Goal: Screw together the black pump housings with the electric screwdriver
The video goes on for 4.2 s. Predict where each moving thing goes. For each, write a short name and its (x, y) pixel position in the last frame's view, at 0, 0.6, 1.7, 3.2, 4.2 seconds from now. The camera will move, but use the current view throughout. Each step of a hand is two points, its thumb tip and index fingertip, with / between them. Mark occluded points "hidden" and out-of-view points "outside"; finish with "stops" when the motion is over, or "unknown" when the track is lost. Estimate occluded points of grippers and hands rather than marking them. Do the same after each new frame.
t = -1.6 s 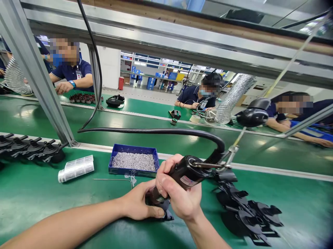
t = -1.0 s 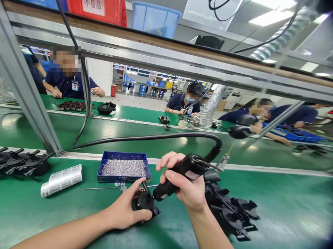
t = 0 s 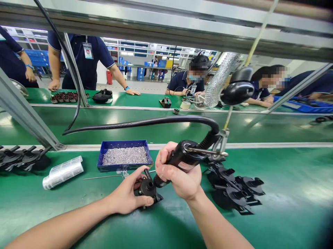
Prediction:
black electric screwdriver: (178, 161) (183, 166) (171, 174) (172, 164) (164, 176)
black pump housing: (148, 190) (146, 186) (146, 188) (154, 199) (152, 205)
left hand: (155, 204)/(152, 170) (152, 198)/(148, 166) (154, 194)/(149, 171) (164, 217)/(156, 184) (165, 220)/(157, 187)
right hand: (159, 167)/(165, 161) (161, 167)/(167, 163) (150, 184)/(158, 177) (154, 176)/(161, 170) (143, 180)/(149, 176)

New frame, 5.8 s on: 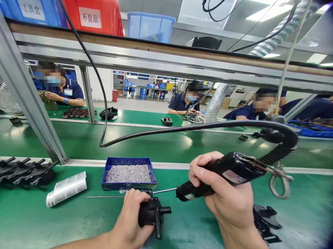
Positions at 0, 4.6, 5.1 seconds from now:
black electric screwdriver: (219, 176) (172, 213) (168, 214)
black pump housing: (151, 213) (60, 222) (60, 222)
right hand: (194, 165)/(201, 165) (156, 212)/(160, 206) (150, 213)/(156, 208)

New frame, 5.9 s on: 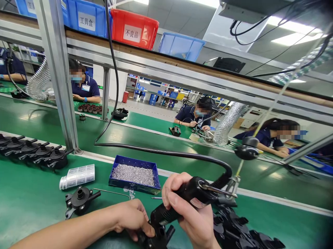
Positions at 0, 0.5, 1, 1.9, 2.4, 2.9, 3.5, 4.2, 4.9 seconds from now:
black electric screwdriver: (181, 202) (181, 202) (180, 203) (181, 196) (183, 202) (182, 202) (184, 203) (180, 198) (191, 208)
black pump housing: (157, 237) (158, 237) (161, 232) (161, 232) (161, 232) (164, 234) (164, 233) (165, 232) (161, 231)
left hand: (154, 240)/(148, 231) (155, 240)/(146, 227) (141, 202)/(144, 202) (132, 204)/(137, 207) (153, 222)/(148, 225) (165, 234)/(150, 220) (162, 234)/(150, 217) (162, 233)/(149, 218) (162, 236)/(155, 222)
right hand: (171, 193)/(174, 190) (168, 195)/(171, 194) (161, 191)/(165, 193) (168, 183)/(171, 184) (170, 188)/(174, 188) (168, 188)/(172, 188) (180, 208)/(182, 199) (170, 191)/(173, 185) (182, 198)/(183, 195)

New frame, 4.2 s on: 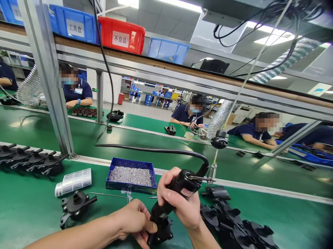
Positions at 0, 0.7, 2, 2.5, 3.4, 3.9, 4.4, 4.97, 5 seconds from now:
black electric screwdriver: (173, 195) (183, 204) (184, 202) (178, 200) (178, 198) (172, 197) (173, 192) (172, 189) (172, 189)
left hand: (160, 232)/(148, 218) (160, 235)/(153, 222) (136, 205)/(139, 209) (150, 218)/(140, 216) (161, 232)/(147, 222) (153, 232)/(148, 220) (150, 228)/(145, 213) (151, 222)/(146, 211) (151, 222)/(147, 211)
right hand: (164, 189)/(167, 184) (174, 195)/(176, 192) (172, 189)/(175, 189) (164, 190)/(167, 190) (166, 187)/(170, 186) (162, 188)/(165, 186) (166, 175)/(166, 175) (159, 180)/(161, 178) (159, 180)/(160, 179)

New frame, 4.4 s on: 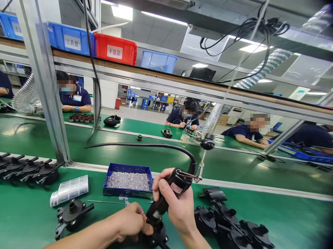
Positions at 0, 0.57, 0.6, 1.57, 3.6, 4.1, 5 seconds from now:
black electric screwdriver: (168, 195) (167, 193) (167, 193) (165, 199) (172, 197) (174, 201) (173, 202)
left hand: (149, 235)/(144, 219) (150, 229)/(145, 218) (150, 229)/(145, 218) (139, 215)/(141, 221) unknown
right hand: (161, 178)/(161, 179) (155, 184)/(157, 182) (154, 184)/(156, 183) (152, 186)/(154, 189) (168, 202)/(165, 193) (155, 200)/(156, 193) (154, 192)/(156, 184)

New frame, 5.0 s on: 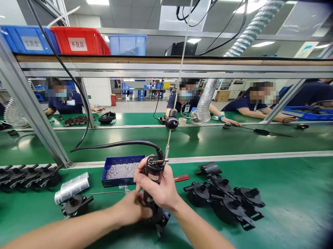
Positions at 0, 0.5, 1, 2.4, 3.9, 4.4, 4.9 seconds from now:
black electric screwdriver: (153, 183) (153, 182) (152, 187) (169, 170) (163, 166) (158, 176) (158, 181)
black pump housing: (158, 217) (151, 217) (153, 216) (147, 205) (145, 204) (146, 203) (149, 203)
left hand: (154, 221)/(154, 205) (160, 242)/(155, 189) (160, 237)/(157, 189) (149, 228)/(147, 179) (147, 222)/(150, 190) (147, 224)/(149, 180) (149, 227)/(149, 180)
right hand: (133, 177)/(139, 171) (142, 174)/(145, 172) (135, 189)/(142, 184) (155, 165)/(161, 162) (148, 165)/(158, 166) (140, 183)/(148, 174) (146, 186)/(153, 184)

